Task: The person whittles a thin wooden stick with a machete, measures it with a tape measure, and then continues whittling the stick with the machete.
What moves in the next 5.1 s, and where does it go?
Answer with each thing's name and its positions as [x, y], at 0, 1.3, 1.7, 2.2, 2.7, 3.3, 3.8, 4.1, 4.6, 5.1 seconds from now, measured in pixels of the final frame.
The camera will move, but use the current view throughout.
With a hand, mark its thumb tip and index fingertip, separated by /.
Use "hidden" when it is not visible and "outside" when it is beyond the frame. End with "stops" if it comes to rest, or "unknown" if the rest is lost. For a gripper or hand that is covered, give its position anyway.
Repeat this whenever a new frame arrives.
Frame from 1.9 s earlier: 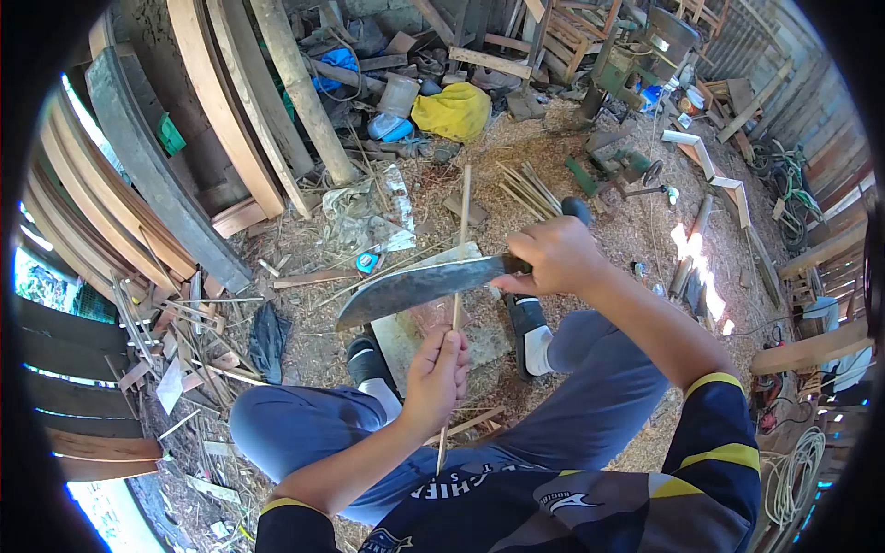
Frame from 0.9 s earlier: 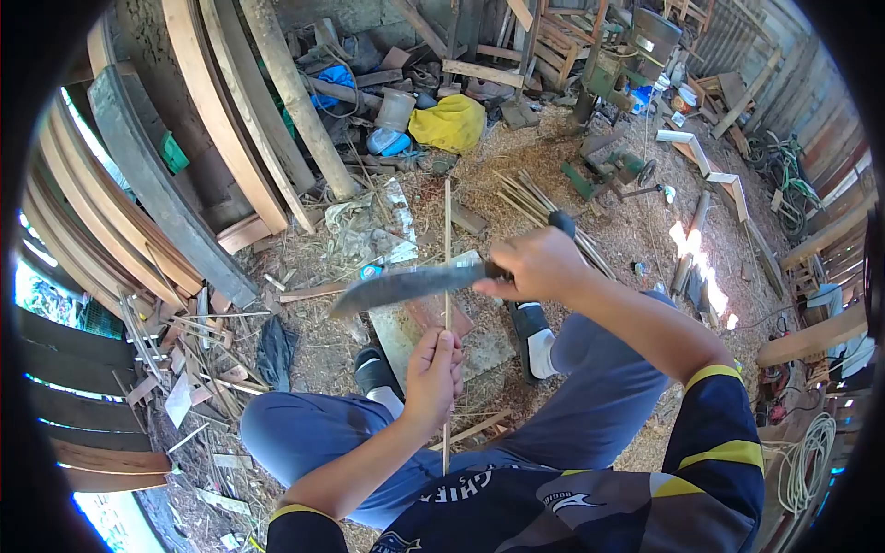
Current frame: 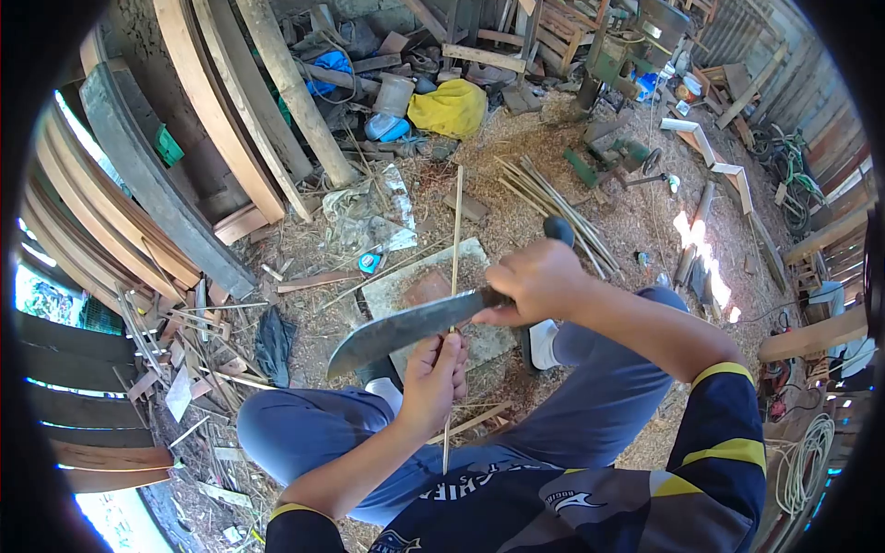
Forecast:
machete with black handle: [442, 314] [462, 234] [536, 198] [501, 157] [505, 187] [526, 192] [561, 154] [606, 126] [605, 118] [528, 121]
thin wooden stick: [452, 318] [460, 315] [449, 310] [381, 215] [416, 181] [316, 220] [429, 242] [470, 215] [508, 231] [436, 157]
left hand: [454, 337]/[460, 344] [460, 342]/[465, 354] [441, 337]/[460, 350] [377, 242]/[400, 234] [410, 224]/[441, 224] [375, 227]/[381, 216] [415, 242]/[428, 217] [384, 262]/[449, 283] [456, 319]/[474, 326] [408, 270]/[426, 272]
right hand: [484, 304]/[517, 283] [500, 257]/[530, 245] [515, 196]/[529, 232] [524, 175]/[519, 226] [492, 258]/[512, 272] [494, 240]/[499, 252] [519, 146]/[516, 152] [558, 116]/[559, 130] [553, 116]/[559, 128] [490, 151]/[507, 169]

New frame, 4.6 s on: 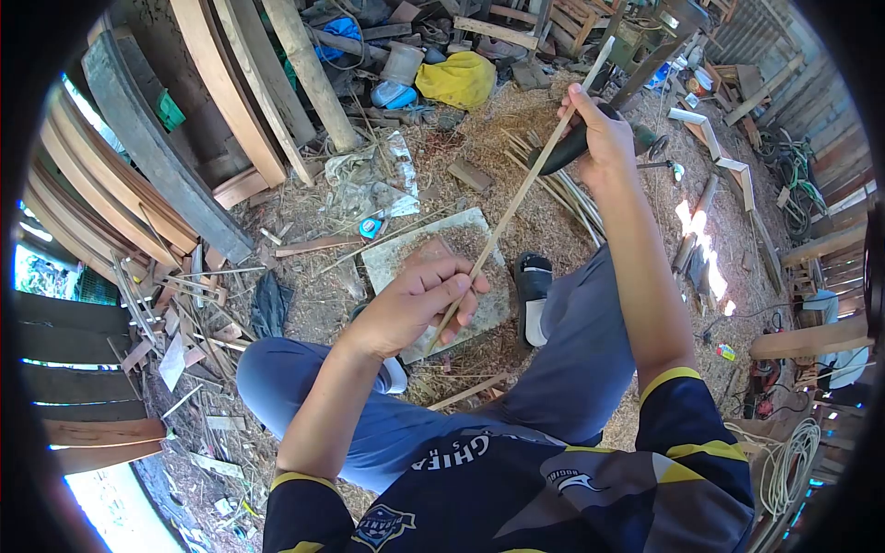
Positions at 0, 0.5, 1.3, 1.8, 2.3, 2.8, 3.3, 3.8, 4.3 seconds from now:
machete with black handle: [622, 94] [548, 89] [372, 198] [377, 177] [388, 197] [405, 219] [417, 195] [493, 104] [462, 267]
thin wooden stick: [523, 194] [456, 114] [413, 85] [396, 91] [401, 108] [413, 121] [417, 130] [458, 176] [433, 338]
left hand: [467, 277]/[484, 286] [421, 226]/[439, 229] [398, 209]/[423, 219] [390, 209]/[408, 221] [403, 225]/[420, 236] [406, 236]/[422, 249] [409, 236]/[424, 247] [441, 276]/[453, 285] [436, 340]/[432, 329]
right hand: [571, 88]/[576, 100] [509, 115]/[523, 134] [430, 228]/[471, 178] [433, 216]/[467, 183] [428, 210]/[468, 181] [445, 227]/[479, 196] [454, 208]/[489, 193] [514, 129]/[540, 143] [483, 275]/[517, 280]

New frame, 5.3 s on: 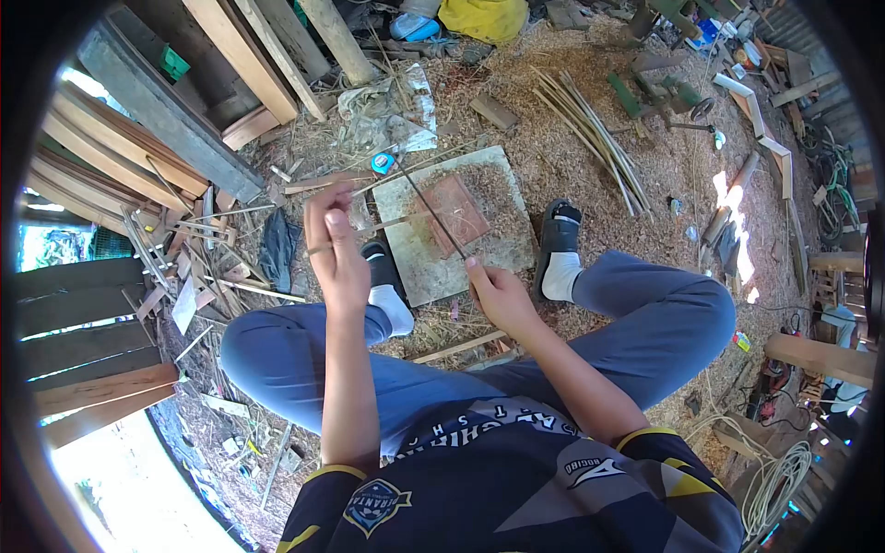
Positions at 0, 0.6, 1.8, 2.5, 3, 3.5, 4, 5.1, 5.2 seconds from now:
machete with black handle: [440, 224] [427, 231] [399, 248] [408, 242] [383, 257] [423, 231] [428, 237] [461, 224] [435, 232]
thin wooden stick: [368, 229] [388, 239] [378, 232] [372, 247] [385, 246] [394, 247] [398, 238] [392, 233] [391, 236]
left hand: [339, 206]/[350, 187] [311, 305]/[377, 235] [319, 291]/[352, 288] [315, 300]/[345, 293] [323, 305]/[351, 296] [330, 302]/[365, 297] [341, 299]/[367, 291] [319, 274]/[349, 273] [320, 279]/[351, 279]
right hand: [469, 263]/[477, 295] [459, 265]/[467, 289] [431, 274]/[445, 291] [432, 273]/[443, 289] [420, 283]/[434, 291] [443, 263]/[453, 282] [454, 262]/[464, 276] [470, 246]/[471, 271] [448, 251]/[452, 274]

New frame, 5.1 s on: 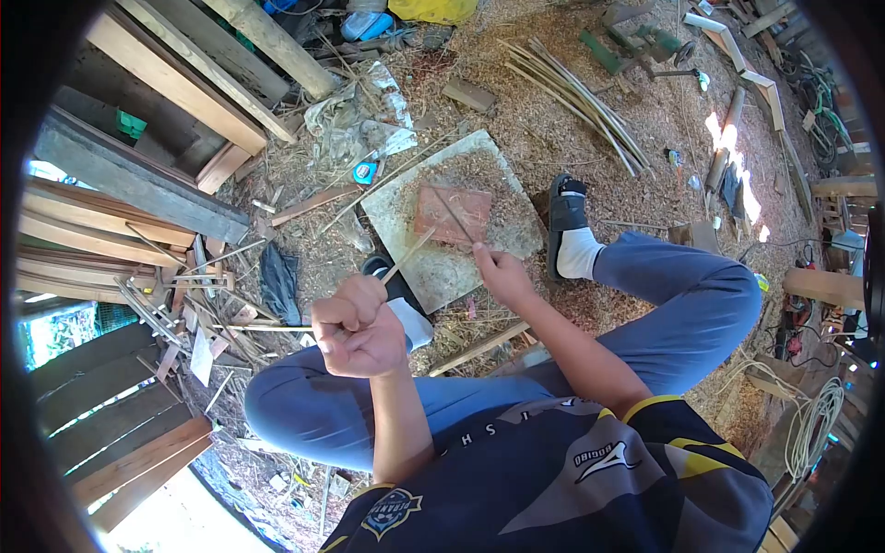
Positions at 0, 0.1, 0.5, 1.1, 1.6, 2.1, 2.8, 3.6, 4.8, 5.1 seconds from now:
machete with black handle: [460, 225] [436, 244] [426, 242] [403, 255] [407, 256] [458, 228] [478, 230] [429, 224] [473, 227] [459, 218]
thin wooden stick: [390, 274] [390, 277] [401, 280] [396, 262] [404, 260] [399, 258] [405, 251] [418, 255] [402, 243] [410, 247]
left hand: [322, 342]/[354, 326] [325, 346]/[357, 332] [352, 351]/[379, 334] [336, 333]/[365, 320] [342, 334]/[377, 317] [329, 327]/[365, 311] [332, 317]/[364, 302] [354, 336]/[385, 301] [314, 319]/[357, 298] [320, 315]/[359, 302]
right hand: [476, 248]/[481, 272] [454, 263]/[463, 283] [459, 268]/[471, 281] [440, 283]/[456, 297] [446, 282]/[461, 290] [473, 256]/[482, 273] [490, 250]/[499, 276] [460, 255]/[469, 270] [484, 246]/[492, 270] [481, 242]/[489, 267]

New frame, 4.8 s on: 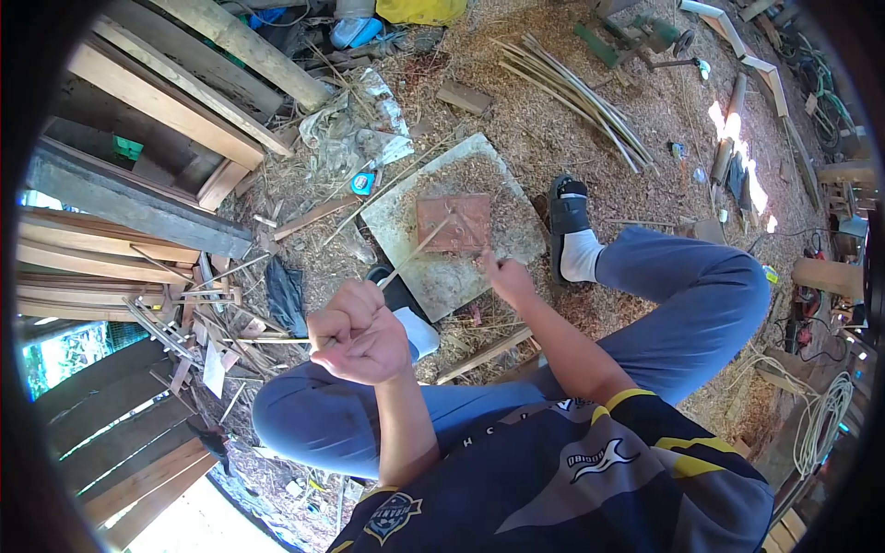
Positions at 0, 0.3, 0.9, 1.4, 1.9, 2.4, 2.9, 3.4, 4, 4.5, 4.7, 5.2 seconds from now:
machete with black handle: [473, 236] [457, 229] [510, 223] [521, 227] [496, 208] [516, 201] [561, 215] [595, 160] [574, 171] [538, 195] [545, 206] [533, 209]
thin wooden stick: [389, 278] [397, 281] [461, 316] [513, 367] [415, 315] [447, 322] [531, 305] [510, 213] [465, 203] [434, 285] [422, 301] [469, 298]
left hand: [307, 361]/[349, 333] [312, 356]/[351, 336] [340, 385]/[377, 360] [375, 455]/[406, 400] [311, 334]/[357, 321] [335, 348]/[379, 328] [404, 320]/[441, 308] [403, 240]/[431, 248] [347, 271]/[394, 272] [337, 352]/[373, 344] [327, 359]/[359, 347] [385, 357]/[421, 331]
right hand: [484, 255]/[494, 278] [481, 253]/[491, 276] [515, 235]/[512, 269] [519, 240]/[502, 273] [494, 229]/[488, 257] [518, 226]/[510, 248] [555, 238]/[542, 258] [577, 189]/[587, 194] [574, 198]/[587, 202] [540, 233]/[552, 237] [549, 245]/[559, 247] [514, 233]/[517, 242]

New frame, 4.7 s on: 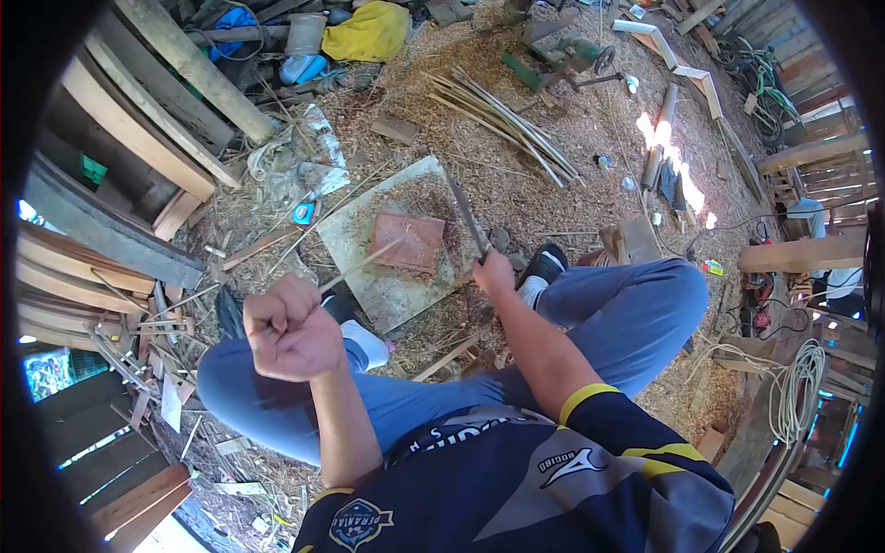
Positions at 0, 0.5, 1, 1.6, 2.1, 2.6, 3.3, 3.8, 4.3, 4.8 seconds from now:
machete with black handle: [470, 224] [451, 222] [382, 268] [416, 251] [410, 249] [423, 252] [418, 250] [428, 251] stops
thin wooden stick: [332, 283] [370, 280] [374, 286] [353, 233] [362, 219] [353, 240] [357, 237] [349, 243] [347, 239] [354, 236]
left hand: [253, 330]/[282, 327] [299, 327]/[335, 315] [314, 337]/[350, 327] [270, 233]/[298, 244] [272, 249]/[309, 261] [263, 241]/[303, 250] [270, 252]/[309, 257] [271, 256]/[301, 260] [266, 250]/[304, 257] [271, 251]/[306, 255]
right hand: [475, 259]/[486, 261] [433, 244]/[438, 253] [406, 312]/[417, 322] [431, 275]/[437, 293] [422, 283]/[422, 307] [434, 273]/[438, 297] [430, 278]/[433, 298] [439, 273]/[445, 296] [443, 275]/[447, 304] [443, 275]/[446, 303]

